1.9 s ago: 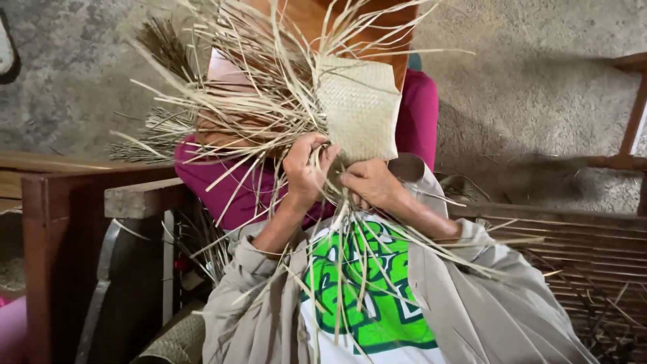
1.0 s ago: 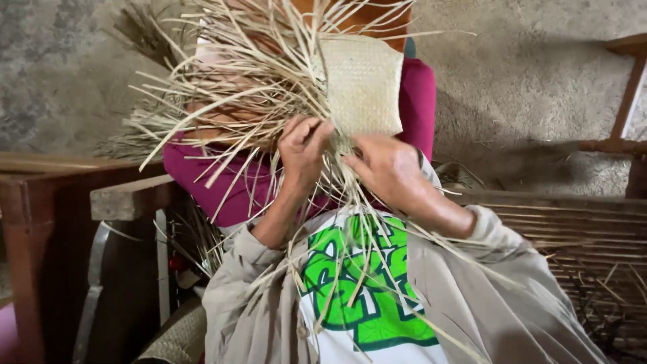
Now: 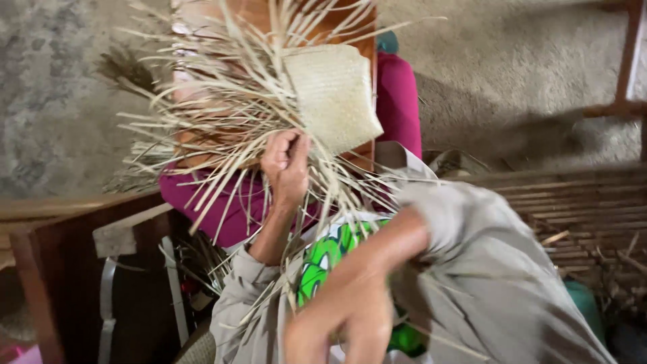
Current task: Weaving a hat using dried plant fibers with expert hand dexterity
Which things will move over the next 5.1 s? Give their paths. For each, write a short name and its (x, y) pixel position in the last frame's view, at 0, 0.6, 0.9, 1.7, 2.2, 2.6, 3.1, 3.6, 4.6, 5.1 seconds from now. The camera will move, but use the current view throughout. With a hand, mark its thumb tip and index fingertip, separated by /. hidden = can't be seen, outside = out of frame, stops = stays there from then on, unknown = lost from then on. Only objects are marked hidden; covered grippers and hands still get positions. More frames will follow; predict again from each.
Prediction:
partly woven straw hat with loose fibers: (326, 98) (321, 89) (318, 79) (319, 73) (317, 67) (321, 79) (325, 80) (322, 83) (318, 70) (329, 82)
left hand: (305, 136)/(304, 138) (308, 125)/(304, 129) (304, 115)/(304, 120) (314, 112)/(307, 115) (311, 117)/(298, 122) (313, 121)/(307, 125) (309, 113)/(311, 123) (309, 134)/(308, 136) (304, 127)/(307, 129) (317, 130)/(317, 127)
right hand: (356, 363)/outside (323, 166)/(311, 167) (309, 139)/(305, 133) (321, 130)/(313, 115) (316, 123)/(313, 115) (287, 169)/(289, 167) (320, 162)/(322, 158) (323, 157)/(324, 159) (303, 122)/(311, 121) (333, 139)/(339, 141)

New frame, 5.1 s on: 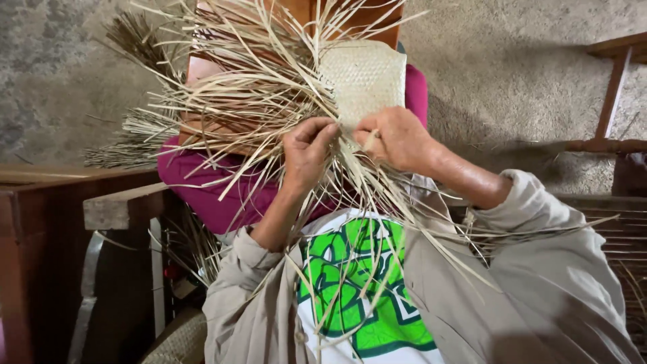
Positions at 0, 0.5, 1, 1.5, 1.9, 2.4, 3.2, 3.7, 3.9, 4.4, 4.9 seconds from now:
left hand: (338, 127)/(339, 125) (344, 130)/(345, 127) (352, 134)/(348, 128) (348, 132)/(345, 125) (339, 133)/(342, 133) (344, 127)/(346, 130) (353, 132)/(352, 130) (341, 126)/(342, 130) (344, 121)/(344, 123) (349, 113)/(342, 114) (342, 116)/(338, 115)
right hand: (354, 137)/(359, 141) (363, 144)/(362, 139) (366, 137)/(369, 143) (359, 146)/(359, 153) (341, 127)/(338, 122) (359, 136)/(363, 141) (336, 129)/(335, 130) (358, 135)/(366, 135) (360, 146)/(360, 154) (351, 130)/(338, 108) (350, 127)/(350, 120)

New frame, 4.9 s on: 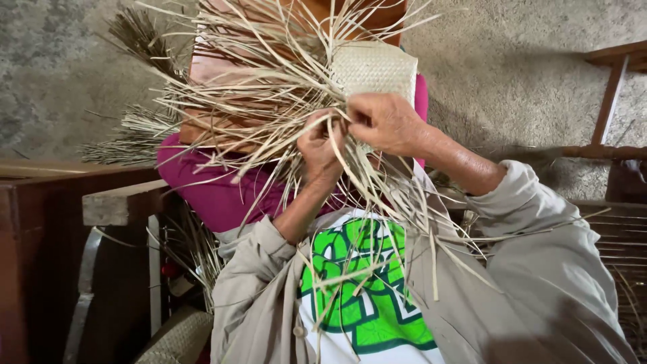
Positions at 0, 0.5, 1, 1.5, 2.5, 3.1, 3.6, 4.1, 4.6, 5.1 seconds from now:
partly woven straw hat with loose fibers: (368, 77) (369, 84) (374, 99) (376, 85) (378, 95) (384, 93) (387, 85) (384, 92) (385, 94) (379, 86)
left hand: (344, 116)/(340, 115) (341, 113)/(346, 126) (336, 133)/(341, 134) (345, 138)/(342, 135) (349, 129)/(351, 128) (363, 137)/(362, 134) (359, 137)/(357, 136) (355, 128)/(357, 137) (364, 138)/(364, 137) (356, 138)/(352, 141)
right hand: (351, 128)/(352, 120) (337, 161)/(337, 152) (397, 84)/(405, 65) (340, 128)/(338, 117) (353, 154)/(354, 160) (370, 145)/(359, 152) (353, 130)/(352, 128) (364, 148)/(373, 154) (375, 148)/(371, 146) (356, 129)/(369, 131)

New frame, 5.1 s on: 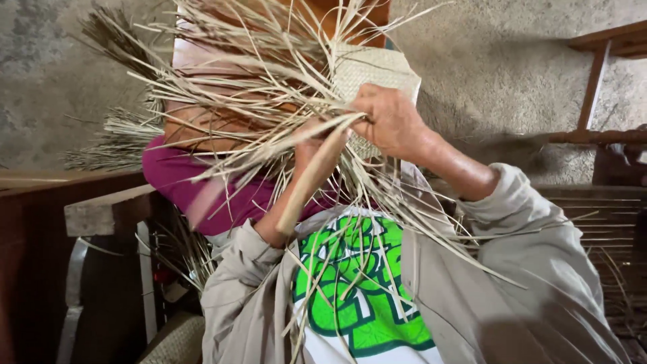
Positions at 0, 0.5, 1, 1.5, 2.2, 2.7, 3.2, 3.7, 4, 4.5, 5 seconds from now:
partly woven straw hat with loose fibers: (368, 79) (367, 83) (364, 80) (357, 75) (361, 92) (362, 89) (361, 74) (360, 70) (363, 78) (369, 84) (365, 72)
left hand: (347, 133)/(342, 135) (344, 118)/(341, 117) (342, 111)/(336, 114) (335, 110)/(327, 107) (339, 113)/(333, 112) (337, 122)/(332, 121) (338, 131)/(338, 124) (333, 128)/(335, 129) (333, 123)/(339, 126) (346, 128)/(348, 128) (348, 126)/(350, 121)
right hand: (346, 123)/(359, 125) (361, 170)/(368, 171) (343, 132)/(331, 107) (335, 117)/(320, 96) (338, 295)/(302, 282) (341, 173)/(344, 165) (326, 125)/(330, 121) (317, 115)/(322, 116) (334, 133)/(342, 134) (354, 144)/(368, 148) (329, 126)/(306, 114)

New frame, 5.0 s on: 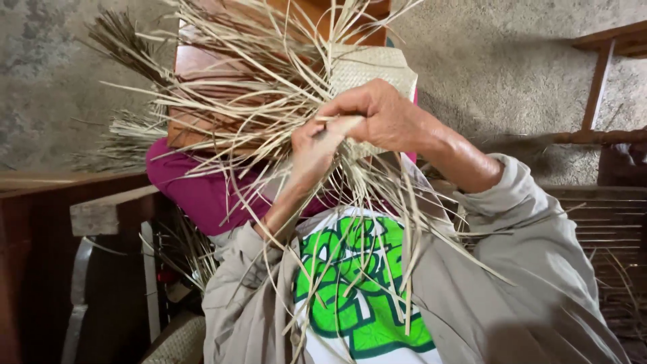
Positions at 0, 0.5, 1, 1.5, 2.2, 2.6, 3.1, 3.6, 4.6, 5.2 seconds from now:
partly woven straw hat with loose fibers: (366, 75) (368, 83) (372, 89) (363, 76) (354, 81) (359, 94) (353, 93) (356, 96) (365, 89) (343, 90)
left hand: (350, 128)/(351, 123) (344, 125)/(348, 130) (351, 128)/(352, 126) (343, 128)/(340, 137) (333, 125)/(335, 130) (344, 121)/(338, 127) (325, 126)/(325, 137) (266, 93)/(254, 97) (335, 106)/(334, 113) (314, 126)/(308, 124)
right hand: (331, 129)/(308, 116) (346, 137)/(351, 143) (367, 147)/(368, 149) (345, 128)/(334, 119) (337, 131)/(351, 125) (323, 191)/(318, 157) (380, 128)/(364, 131) (352, 145)/(366, 161) (324, 162)/(331, 145) (321, 158)/(328, 151)

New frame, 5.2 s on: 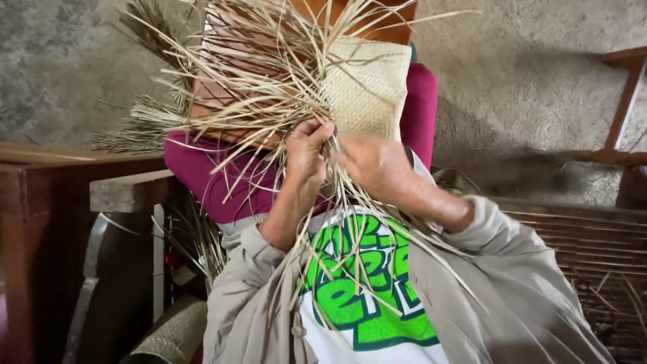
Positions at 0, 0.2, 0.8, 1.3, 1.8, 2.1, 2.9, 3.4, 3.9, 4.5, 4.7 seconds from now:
partly woven straw hat with loose fibers: (362, 89) (359, 81) (368, 94) (368, 86) (372, 88) (370, 87) (375, 67) (380, 85) (386, 85) (391, 83) (392, 85)
left hand: (329, 122)/(323, 120) (335, 121)/(322, 118) (338, 115)/(333, 120) (321, 143)/(318, 142) (336, 128)/(334, 130) (341, 134)/(339, 134) (342, 133)/(340, 140) (346, 126)/(350, 128) (353, 131)/(354, 134) (359, 130)/(361, 128) (360, 131)/(361, 130)
right hand: (334, 154)/(341, 148) (325, 128)/(323, 119) (296, 197)/(299, 194) (342, 139)/(351, 145) (351, 144)/(359, 149) (348, 147)/(354, 141) (330, 110)/(335, 112) (333, 162)/(338, 162) (373, 146)/(372, 143) (365, 150)/(367, 143) (369, 142)/(363, 144)

